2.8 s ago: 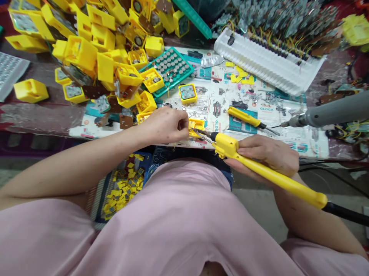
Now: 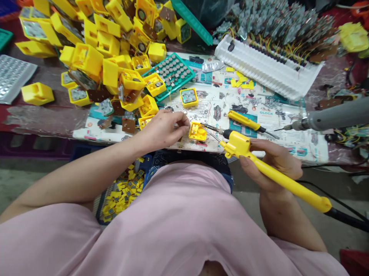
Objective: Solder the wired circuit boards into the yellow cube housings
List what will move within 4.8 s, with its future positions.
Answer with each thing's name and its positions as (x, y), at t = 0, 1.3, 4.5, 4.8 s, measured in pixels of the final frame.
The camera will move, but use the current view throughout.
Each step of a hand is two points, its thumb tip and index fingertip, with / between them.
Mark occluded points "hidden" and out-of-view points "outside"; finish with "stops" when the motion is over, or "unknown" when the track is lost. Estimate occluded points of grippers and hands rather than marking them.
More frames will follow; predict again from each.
yellow soldering iron: (245, 150) (242, 154) (318, 102) (318, 102)
yellow cube housing with wired circuit board: (198, 132) (199, 132) (152, 15) outside
left hand: (186, 127)/(186, 129) (192, 123)/(190, 125) outside/(181, 18) outside/(231, 12)
right hand: (237, 156)/(251, 142) (230, 159)/(241, 161) (271, 143)/(273, 149) (228, 109)/(223, 107)

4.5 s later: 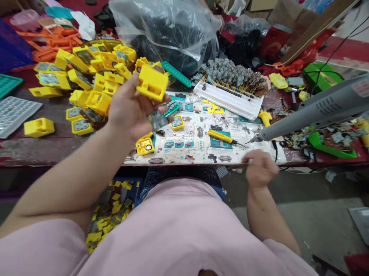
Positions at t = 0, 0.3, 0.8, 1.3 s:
yellow cube housing with wired circuit board: (152, 82) (195, 69) (206, 102) (203, 105)
left hand: (142, 72)/(168, 81) (194, 52)/(199, 74) (207, 106)/(208, 98) (163, 127)/(160, 133)
right hand: (237, 150)/(242, 155) (207, 129)/(204, 127) (204, 129)/(201, 126) (188, 142)/(185, 134)

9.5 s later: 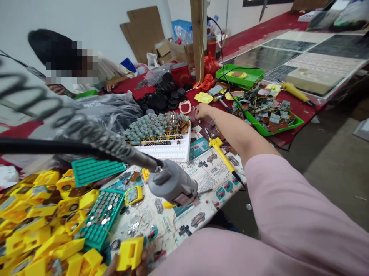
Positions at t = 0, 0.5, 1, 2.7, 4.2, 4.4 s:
yellow cube housing with wired circuit board: hidden (131, 257) (129, 264) (123, 263) hidden hidden

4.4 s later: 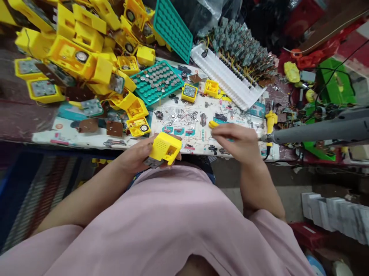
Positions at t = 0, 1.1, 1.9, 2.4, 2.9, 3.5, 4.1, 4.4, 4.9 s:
yellow cube housing with wired circuit board: hidden (114, 156) (113, 151) (116, 151) (125, 156) (133, 155) (120, 148) (124, 148) (161, 132)
right hand: (217, 136)/(214, 138) (186, 112)/(180, 103) (193, 124)/(187, 115) (184, 134)/(178, 121) (157, 153)/(166, 128) (169, 130)/(168, 130) (167, 138)/(169, 139) (166, 136)/(167, 137) (215, 108)/(214, 108)

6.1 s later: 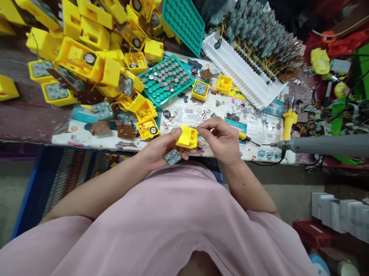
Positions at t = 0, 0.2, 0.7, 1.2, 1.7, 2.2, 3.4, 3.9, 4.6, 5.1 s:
yellow cube housing with wired circuit board: (187, 138) (187, 137) (188, 139) (187, 138) (188, 141) (188, 139) (183, 136) (194, 146) (194, 149) (190, 113)
left hand: (185, 131)/(194, 134) (185, 129)/(193, 134) (191, 135)/(196, 131) (189, 131)/(194, 137) (189, 134)/(192, 143) (190, 137)/(193, 143) (181, 123)/(192, 131) (198, 158)/(199, 135) (197, 161)/(196, 151) (192, 123)/(187, 117)
right hand: (198, 129)/(197, 130) (196, 130)/(193, 130) (196, 134)/(197, 136) (199, 135)/(194, 135) (195, 136)/(193, 136) (198, 135)/(193, 135) (196, 130)/(191, 126) (204, 148)/(194, 139) (205, 151)/(194, 146) (217, 135)/(213, 132)

